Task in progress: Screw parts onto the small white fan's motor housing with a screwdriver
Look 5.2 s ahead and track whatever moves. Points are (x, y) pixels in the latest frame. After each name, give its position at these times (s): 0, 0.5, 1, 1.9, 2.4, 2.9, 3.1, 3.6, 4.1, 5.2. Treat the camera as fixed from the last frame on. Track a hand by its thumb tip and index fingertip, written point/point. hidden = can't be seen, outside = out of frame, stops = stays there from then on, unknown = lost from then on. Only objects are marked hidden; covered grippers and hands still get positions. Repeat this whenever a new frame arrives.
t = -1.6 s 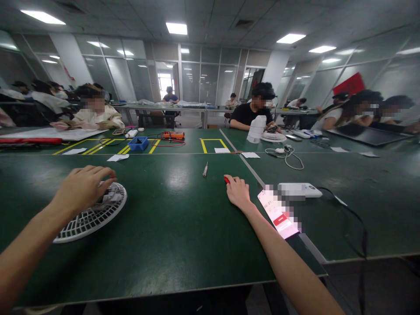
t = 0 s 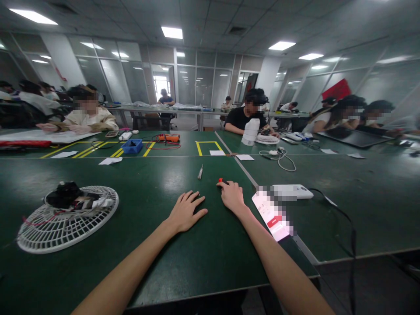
white fan grille with black motor: (70, 214) (70, 214) (70, 214) (130, 197) (172, 193) (170, 197) stops
left hand: (207, 210)/(205, 198) (203, 206)/(202, 188) unknown
right hand: (223, 188)/(217, 185) (220, 187)/(217, 178) (196, 200)/(194, 190) (191, 201)/(194, 187) (202, 189)/(197, 181) (202, 188)/(195, 182) (202, 188)/(197, 180) (189, 200)/(192, 180) (188, 203)/(182, 186) (187, 201)/(178, 192)

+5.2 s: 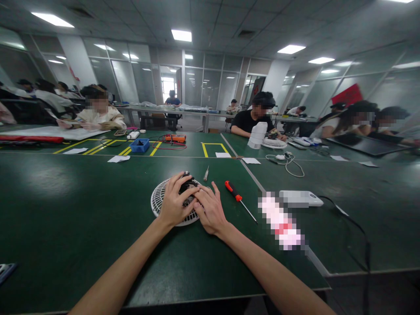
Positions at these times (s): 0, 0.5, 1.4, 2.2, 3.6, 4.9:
red and black screwdriver: (239, 199) (239, 199) (239, 199) (231, 189) (227, 182) (225, 182)
left hand: (194, 196)/(198, 189) (194, 196)/(196, 192) (192, 196)/(193, 196) (190, 191)/(187, 195) (189, 191)/(194, 187) (190, 192)/(195, 186)
right hand: (195, 203)/(186, 193) (191, 208)/(185, 197) (186, 218)/(182, 202) (226, 195)/(229, 182) (229, 175)/(237, 177) (227, 176)/(235, 178)

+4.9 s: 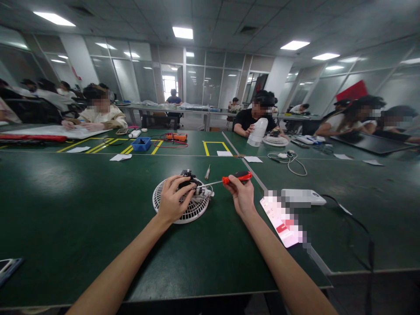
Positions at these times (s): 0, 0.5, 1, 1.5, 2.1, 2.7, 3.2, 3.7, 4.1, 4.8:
left hand: (192, 190)/(196, 185) (191, 190)/(195, 184) (191, 189)/(195, 183) (190, 188)/(192, 185) (200, 201)/(205, 191) (190, 187)/(183, 167) (188, 185)/(182, 169) (188, 185)/(180, 170) (189, 185)/(177, 169) (189, 185)/(173, 167)
right hand: (228, 174)/(236, 176) (228, 177)/(236, 174) (228, 176)/(236, 176) (228, 176)/(236, 176) (237, 176)/(242, 180) (237, 177)/(243, 180) (234, 180)/(240, 182) (231, 181)/(237, 183) (228, 177)/(236, 182) (233, 179)/(237, 183)

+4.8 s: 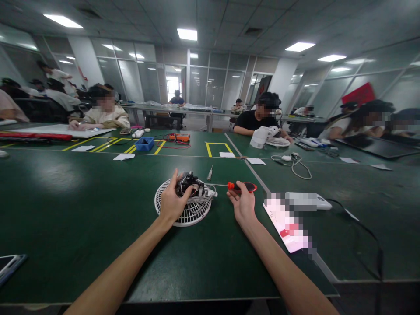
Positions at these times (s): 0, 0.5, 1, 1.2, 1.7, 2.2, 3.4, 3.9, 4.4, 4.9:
left hand: (192, 186)/(176, 167) (192, 187)/(181, 170) (190, 187)/(182, 172) (190, 187)/(182, 173) (190, 187)/(183, 173) (191, 187)/(183, 174) (191, 187)/(184, 175) (192, 186)/(184, 175) (193, 186)/(183, 176) (192, 183)/(183, 171)

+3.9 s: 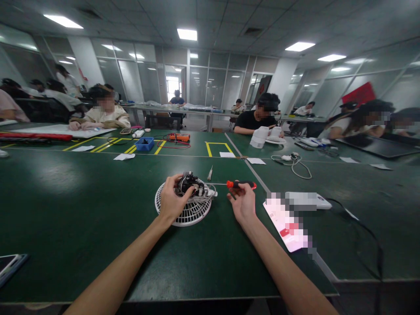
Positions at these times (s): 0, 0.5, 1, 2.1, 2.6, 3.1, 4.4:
left hand: (192, 186)/(184, 175) (193, 186)/(183, 176) (192, 183)/(183, 171) (194, 182)/(187, 172) (211, 205)/(221, 197) (194, 184)/(187, 168) (193, 184)/(185, 172)
right hand: (238, 183)/(238, 183) (234, 174)/(238, 187) (235, 182)/(237, 184) (234, 181)/(235, 186) (235, 183)/(236, 185) (235, 183)/(237, 186) (234, 178)/(236, 186)

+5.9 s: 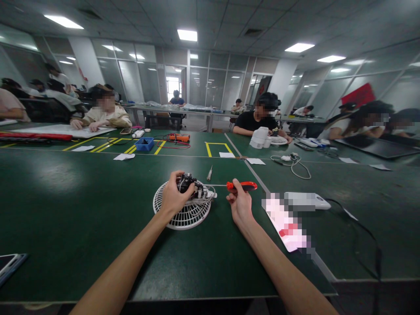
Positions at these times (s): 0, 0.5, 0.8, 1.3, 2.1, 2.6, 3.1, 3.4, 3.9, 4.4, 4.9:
right hand: (231, 176)/(235, 187) (232, 176)/(235, 186) (230, 177)/(234, 186) (229, 183)/(236, 183) (229, 181)/(234, 181) (228, 182)/(235, 180) (227, 185)/(234, 180) (229, 180)/(233, 180) (227, 184)/(233, 182) (226, 182)/(232, 182) (228, 179)/(232, 184)

